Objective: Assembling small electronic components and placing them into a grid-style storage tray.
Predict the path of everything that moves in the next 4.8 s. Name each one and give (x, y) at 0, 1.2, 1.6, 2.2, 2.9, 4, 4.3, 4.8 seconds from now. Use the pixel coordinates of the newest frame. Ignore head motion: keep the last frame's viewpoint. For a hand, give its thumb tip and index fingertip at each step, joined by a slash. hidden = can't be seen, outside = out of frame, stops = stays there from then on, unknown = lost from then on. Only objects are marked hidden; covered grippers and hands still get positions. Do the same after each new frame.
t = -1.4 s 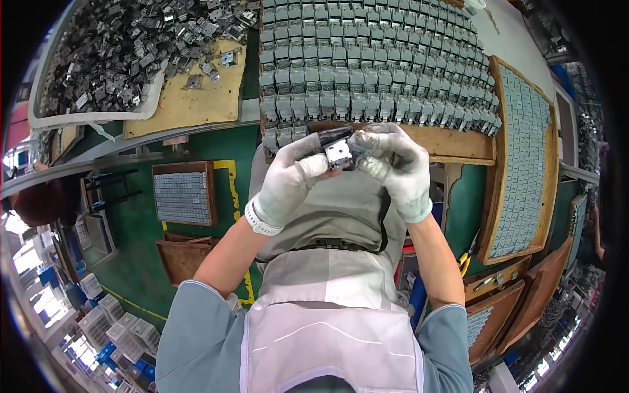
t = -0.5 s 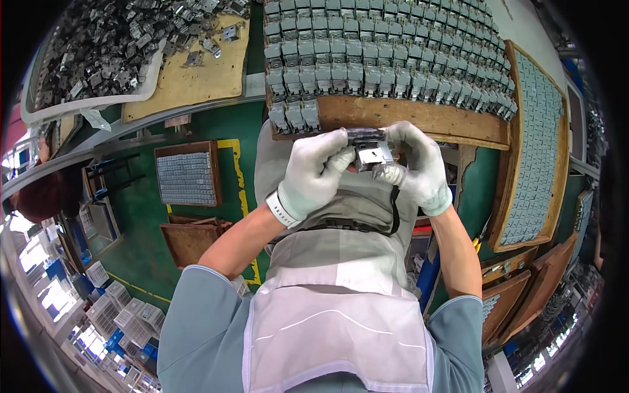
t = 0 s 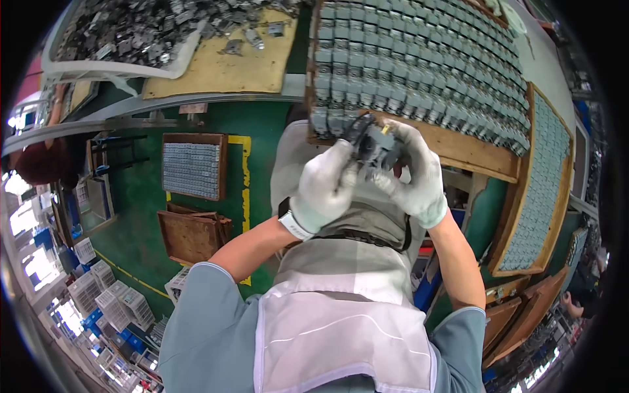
grey plastic switch block: (383, 145) (364, 131) stops
metal bracket: hidden hidden hidden (391, 136) (398, 164) (401, 140) hidden hidden
grey plastic switch block: hidden hidden hidden (435, 150) (417, 164) (407, 136) (379, 134) (379, 134)
left hand: (356, 167)/(360, 145) (227, 54)/(212, 43) (223, 52)/(218, 29) (372, 132)/(382, 114) (386, 155)/(396, 147) (295, 98)/(296, 82) (270, 48)/(261, 26) (218, 56)/(207, 43)
right hand: (365, 174)/(390, 121) (529, 254)/(533, 248) (533, 262)/(535, 257) (442, 168)/(438, 134) (408, 181)/(421, 173) (395, 154)/(407, 115) (394, 163)/(400, 116) (539, 244)/(544, 240)

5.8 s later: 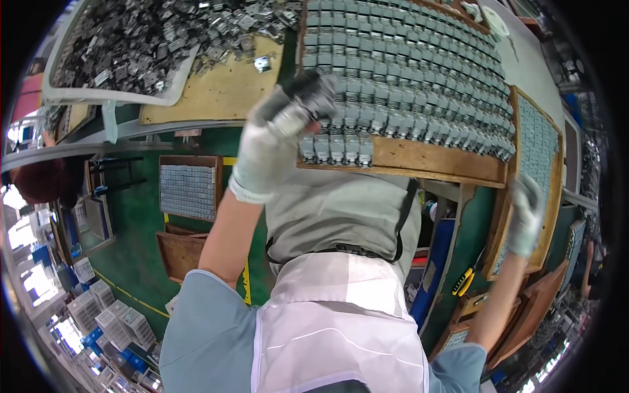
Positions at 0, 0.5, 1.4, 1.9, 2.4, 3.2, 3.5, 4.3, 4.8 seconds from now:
metal bracket: (320, 98) (387, 158) (393, 181) (394, 170) hidden hidden hidden hidden hidden
grey plastic switch block: (521, 192) (408, 155) (408, 180) (405, 168) (384, 160) (374, 158) (381, 154) stops
left hand: (297, 105)/(306, 80) (373, 158)/(380, 141) (379, 170)/(393, 162) (383, 183)/(382, 169) (347, 131)/(351, 123) (369, 132)/(370, 126) (295, 80)/(304, 71) (270, 77)/(261, 51) (261, 72)/(259, 54)
right hand: (519, 191)/(521, 174) (402, 171)/(405, 155) (400, 198)/(407, 162) (388, 188)/(411, 152) (386, 170)/(386, 134) (541, 237)/(540, 235) (538, 240)/(538, 236) (534, 237)/(534, 232) (543, 242)/(545, 238)

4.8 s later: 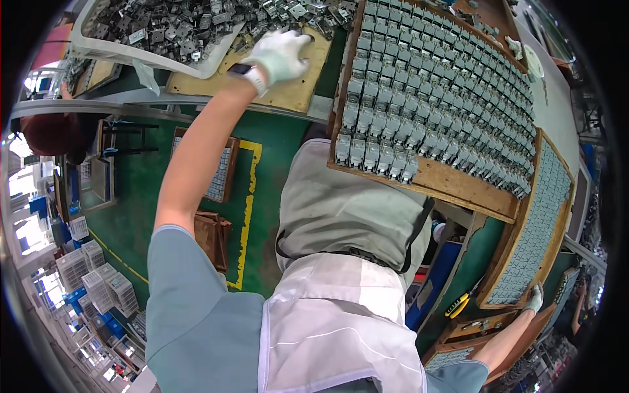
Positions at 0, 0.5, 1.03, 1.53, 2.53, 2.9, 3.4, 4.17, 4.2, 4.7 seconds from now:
metal bracket: hidden (339, 71) (404, 178) (404, 183) (427, 180) hidden hidden hidden hidden hidden
grey plastic switch block: hidden (532, 234) (444, 180) (433, 189) (435, 179) (422, 172) stops
metal bracket: hidden hidden hidden hidden hidden hidden hidden (298, 62) (299, 62) (276, 80)
left hand: (302, 62)/(303, 44) (332, 70)/(339, 58) (397, 173)/(408, 160) (392, 176)/(399, 170) (361, 146)/(368, 132) (280, 37)/(265, 28) (240, 65)/(242, 55) (303, 74)/(286, 53) (305, 74)/(290, 52) (281, 60)/(279, 60)
right hand: (536, 282)/(538, 278) (529, 239)/(533, 219) (425, 190)/(431, 166) (421, 202)/(425, 187) (418, 190)/(436, 156) (441, 202)/(456, 165) (534, 262)/(540, 257) (548, 264)/(550, 259) (550, 261)/(552, 255) (551, 236)/(555, 226)

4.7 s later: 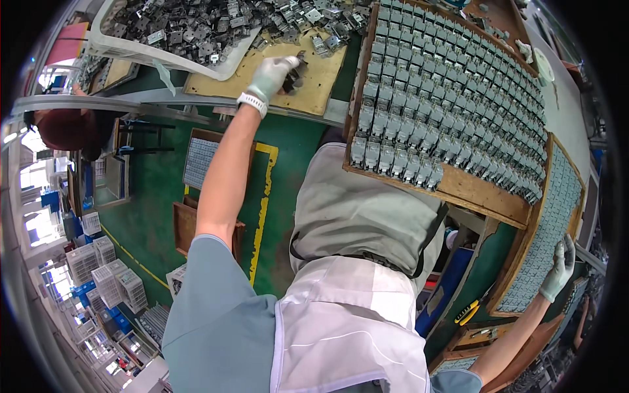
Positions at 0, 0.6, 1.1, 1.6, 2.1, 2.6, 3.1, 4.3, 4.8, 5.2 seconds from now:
metal bracket: (293, 81) (293, 66) (361, 116) (420, 189) (420, 198) (431, 211) (450, 207) (506, 265) (507, 268) (509, 257)
grey plastic switch block: (564, 246) (550, 231) (488, 206) (445, 187) (438, 198) (447, 214) (458, 208) (515, 259) (514, 264) (517, 254)
left hand: (298, 61)/(296, 61) (282, 73)/(298, 60) (352, 113)/(361, 104) (409, 193)/(417, 177) (406, 197)/(413, 188) (412, 206)/(424, 198) (431, 222)/(442, 198) (435, 239)/(441, 229) (432, 242)/(435, 234) (431, 241)/(436, 234)
right hand: (562, 244)/(566, 234) (547, 233)/(551, 221) (485, 220)/(486, 186) (433, 205)/(438, 181) (430, 214)/(435, 198) (431, 231)/(439, 198) (446, 222)/(472, 191) (494, 269)/(520, 247) (491, 271)/(521, 249) (491, 258)/(519, 237)

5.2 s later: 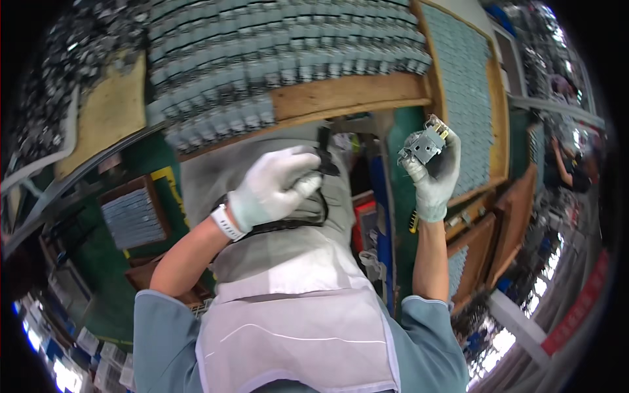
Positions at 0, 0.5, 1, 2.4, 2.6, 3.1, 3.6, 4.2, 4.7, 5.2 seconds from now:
grey plastic switch block: (430, 140) (303, 109) (292, 106) stops
metal bracket: hidden hidden hidden (250, 114) (268, 127) (280, 133) (296, 135) hidden hidden hidden
grey plastic switch block: hidden hidden hidden (278, 97) (285, 106) (299, 125) (308, 130) (318, 107) (307, 105) (307, 105)
left hand: (311, 180)/(313, 168) (143, 108)/(143, 86) (127, 88)/(113, 76) (238, 120)/(242, 91) (253, 134)/(257, 107) (258, 140)/(264, 124) (271, 137)/(276, 126) (151, 91)/(154, 76) (126, 74)/(124, 69) (117, 79)/(120, 69)
right hand: (397, 161)/(427, 120) (313, 130)/(295, 92) (473, 121)/(480, 104) (296, 118)/(286, 85) (291, 130)/(285, 100) (296, 150)/(299, 128) (306, 157)/(312, 114) (330, 124)/(314, 86) (462, 114)/(468, 90) (494, 135)/(494, 134)

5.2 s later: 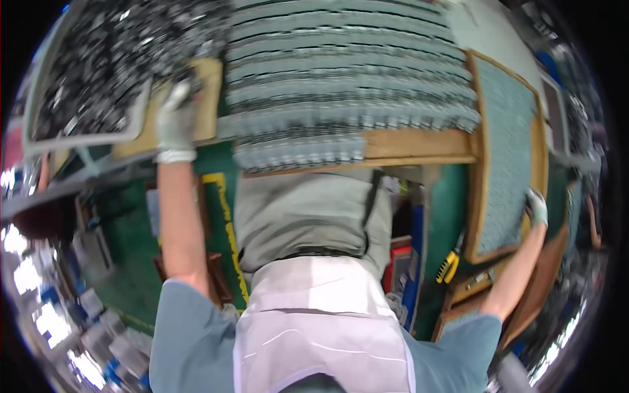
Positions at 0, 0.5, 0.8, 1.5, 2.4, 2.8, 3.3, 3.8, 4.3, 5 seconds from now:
metal bracket: (189, 83) (201, 104) (303, 143) (325, 166) (393, 147) hidden hidden hidden hidden hidden
grey plastic switch block: hidden (533, 160) (356, 142) (343, 164) (397, 142) (370, 148) (370, 148) (370, 148) (370, 148) hidden
metal bracket: hidden hidden hidden hidden hidden hidden hidden (208, 101) (193, 109) (335, 168)
grey plastic switch block: hidden hidden hidden hidden hidden hidden hidden hidden (538, 155) (354, 159)
left hand: (182, 86)/(185, 77) (192, 120)/(201, 90) (290, 147)/(299, 129) (306, 164)/(314, 159) (302, 152)/(308, 131) (178, 83)/(159, 75) (189, 99)/(180, 90) (191, 113)/(187, 98) (192, 116)/(194, 100) (316, 173)/(320, 166)
right hand: (529, 188)/(529, 187) (534, 157)/(534, 149) (369, 156)/(359, 121) (340, 184)/(343, 169) (391, 164)/(400, 126) (389, 162)/(388, 118) (528, 174)/(531, 170) (531, 174)/(528, 170) (538, 160)/(537, 154) (349, 179)/(350, 157)

